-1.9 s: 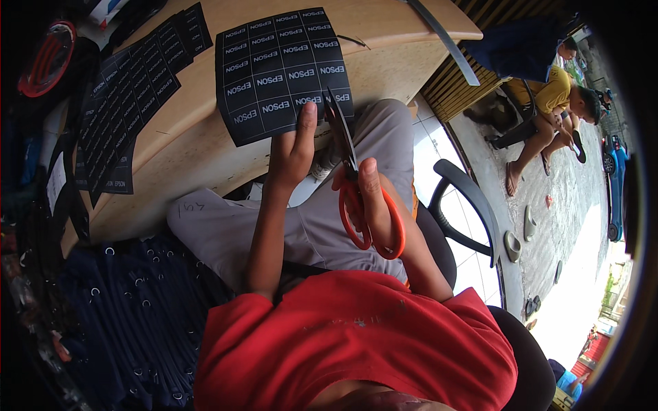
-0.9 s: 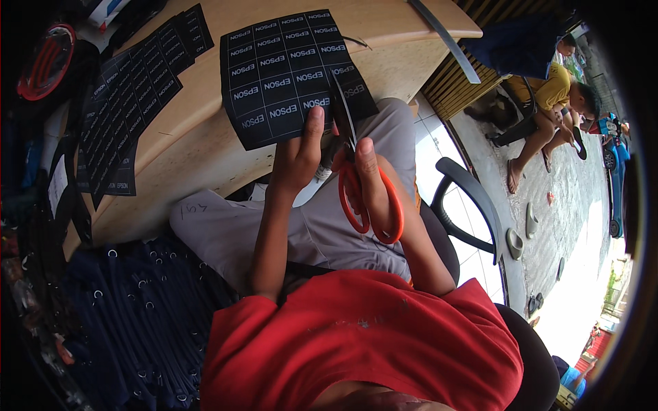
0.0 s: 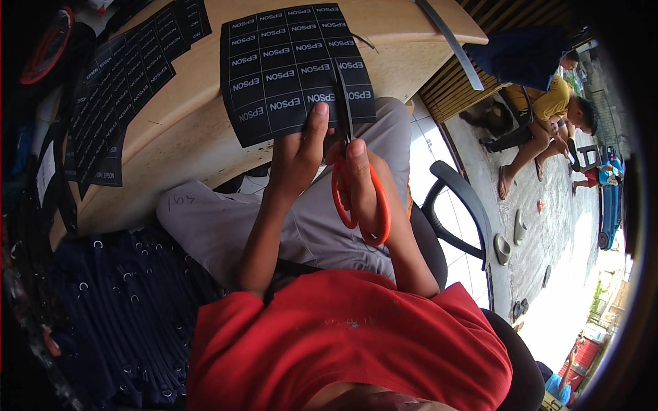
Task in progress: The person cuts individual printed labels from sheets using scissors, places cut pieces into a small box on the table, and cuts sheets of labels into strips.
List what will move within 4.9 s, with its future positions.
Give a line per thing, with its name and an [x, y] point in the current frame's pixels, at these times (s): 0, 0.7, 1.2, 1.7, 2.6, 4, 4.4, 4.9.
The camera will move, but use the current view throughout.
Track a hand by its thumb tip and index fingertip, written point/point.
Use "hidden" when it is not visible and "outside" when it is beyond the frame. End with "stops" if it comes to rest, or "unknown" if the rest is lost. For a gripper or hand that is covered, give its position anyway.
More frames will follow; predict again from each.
black EPSON label sheet: [294, 72] [292, 72] [291, 71] [292, 75] [288, 78] stops
left hand: [321, 104]/[329, 104] [320, 104]/[327, 104] [315, 102]/[325, 106] [321, 104]/[331, 112] [321, 107]/[330, 110] [322, 110]/[329, 118] stops

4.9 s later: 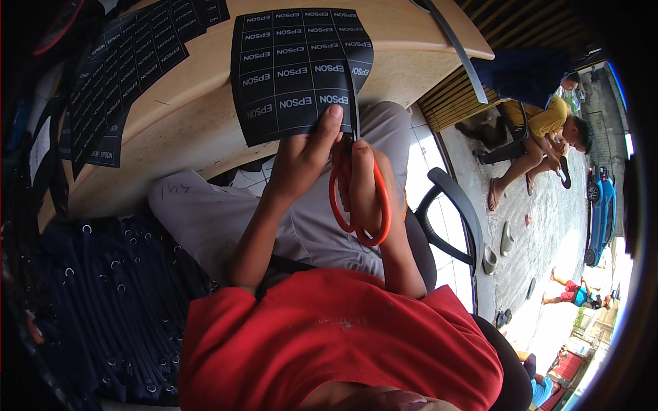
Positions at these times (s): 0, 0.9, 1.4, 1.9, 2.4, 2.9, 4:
orange-handled scissors: [354, 156] [349, 161] [412, 144] [401, 149] [351, 151] [351, 137] [361, 135]
black EPSON label sheet: [300, 74] [290, 68] [289, 54] [284, 49] [294, 55] [296, 60] [315, 78]
left hand: [335, 108]/[340, 116] [324, 101]/[328, 105] [290, 89]/[290, 122] [291, 88]/[295, 91] [311, 93]/[317, 92] [316, 95]/[321, 110] [336, 124]/[335, 134]
right hand: [361, 143]/[342, 168] [369, 142]/[331, 164] [401, 131]/[387, 128] [385, 137]/[376, 138] [366, 128]/[330, 155] [362, 112]/[331, 143] [370, 115]/[367, 134]

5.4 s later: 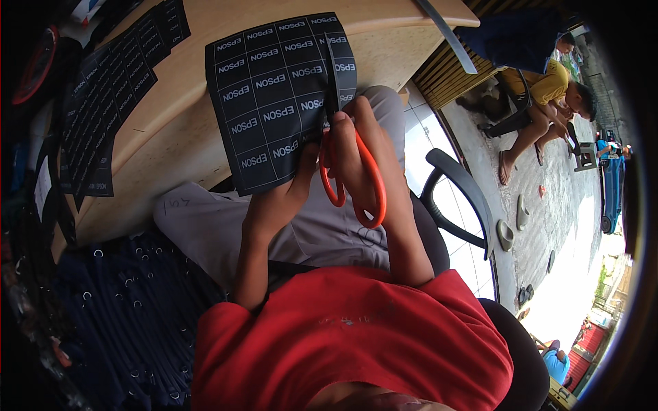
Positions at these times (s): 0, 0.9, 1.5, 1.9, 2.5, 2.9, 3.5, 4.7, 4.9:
left hand: [315, 151]/[316, 137] [314, 154]/[314, 135] [316, 157]/[317, 140] [312, 157]/[313, 138] [313, 156]/[312, 137] [311, 157]/[311, 140] [311, 161]/[311, 144] stops

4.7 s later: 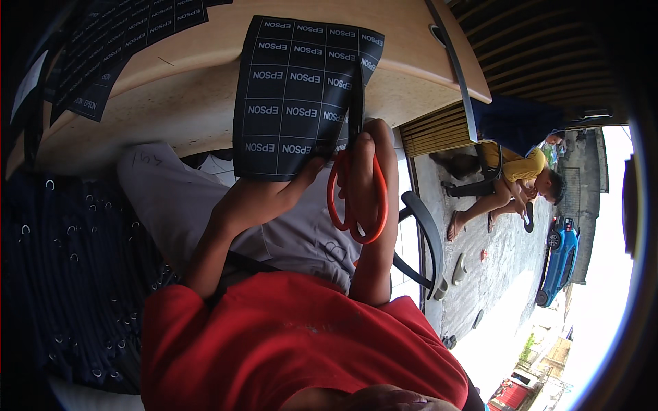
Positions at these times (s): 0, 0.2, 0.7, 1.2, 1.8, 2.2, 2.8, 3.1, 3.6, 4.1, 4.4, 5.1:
orange-handled scissors: [356, 147] [356, 147] [353, 149] [361, 162] [385, 165] [345, 163] [341, 150] [340, 146] [342, 142] [356, 134] [361, 135] [371, 132]
black EPSON label sheet: [302, 96] [302, 96] [300, 94] [281, 85] [277, 77] [279, 78] [280, 83] [280, 86] [278, 88] [294, 113] [302, 125] [311, 129]
left hand: [317, 168]/[326, 152] [317, 168]/[324, 155] [313, 164]/[319, 152] [304, 145]/[318, 138] [289, 130]/[304, 128] [294, 135]/[305, 133] [300, 145]/[301, 133] [300, 150]/[302, 137] [288, 154]/[290, 135] [314, 193]/[319, 170] [327, 206]/[332, 179] [335, 213]/[341, 188]
right hand: [365, 136]/[357, 145] [364, 136]/[355, 145] [363, 129]/[352, 145] [373, 143]/[347, 141] [418, 157]/[361, 145] [380, 142]/[324, 156] [374, 119]/[323, 151] [371, 115]/[321, 145] [364, 114]/[322, 144] [363, 111]/[341, 138] [365, 115]/[348, 137] [374, 118]/[361, 136]

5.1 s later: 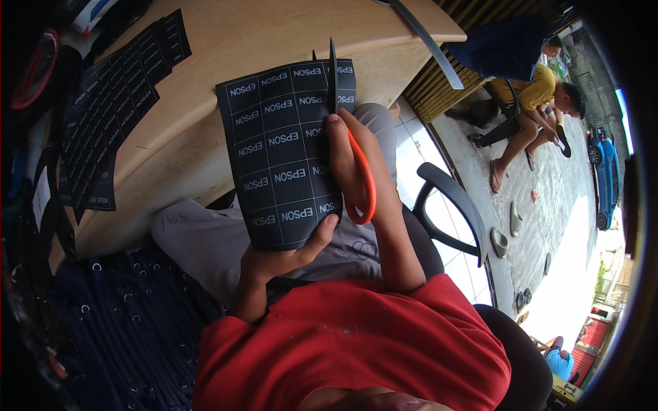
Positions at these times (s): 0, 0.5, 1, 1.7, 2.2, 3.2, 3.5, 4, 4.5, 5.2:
orange-handled scissors: [341, 128] [342, 128] [341, 125] [344, 126] [347, 125] [358, 138] [347, 152] [341, 158] [279, 77] [167, 12]
black EPSON label sheet: [283, 152] [289, 153] [289, 150] [292, 147] [292, 143] [300, 133] [273, 142] [254, 152] [219, 104] [137, 51]
left hand: [335, 219]/[332, 194] [333, 221]/[330, 193] [333, 221]/[330, 193] [332, 222]/[332, 194] [331, 223]/[333, 197] [315, 207]/[312, 176] [292, 129]/[260, 92] [309, 80]/[254, 8] [265, 76]/[238, 33] [172, 31]/[172, 9]
right hand: [336, 114]/[337, 135] [338, 114]/[337, 135] [337, 115]/[336, 135] [341, 114]/[341, 136] [342, 117]/[345, 137] [354, 129]/[350, 149] [340, 157]/[332, 171] [331, 169]/[321, 179] [259, 64]/[262, 97] outside/[152, 18]

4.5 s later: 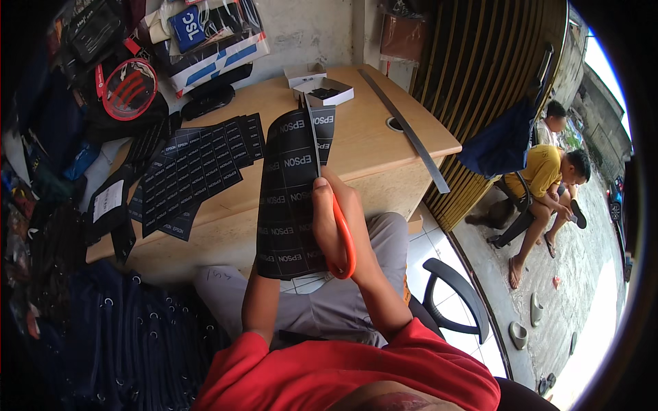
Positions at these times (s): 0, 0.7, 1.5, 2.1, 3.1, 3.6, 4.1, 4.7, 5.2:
orange-handled scissors: [325, 187] [257, 119] [285, 83] [246, 88] [261, 100] [266, 83] [272, 96] [298, 105] [359, 162]
black EPSON label sheet: [290, 195] [232, 140] [256, 99] [233, 116] [247, 108] [247, 103] [253, 108] [270, 101] [325, 126]
black EPSON label strip: hidden [244, 87] [243, 152] [170, 93] hidden hidden hidden hidden hidden
left hand: [316, 184]/[303, 153] [259, 136]/[258, 117] [237, 128]/[237, 131] [170, 90]/[171, 98] [239, 145]/[235, 144] [238, 135]/[239, 136] [233, 139]/[233, 138] [239, 142]/[239, 141] [266, 177]/[266, 177]
right hand: [317, 179]/[315, 196] [242, 97]/[245, 118] [261, 66]/[264, 79] [217, 69]/[233, 82] [246, 83]/[247, 91] [254, 73]/[261, 85] [263, 80]/[263, 96] [299, 76]/[290, 95] [357, 133]/[344, 128]

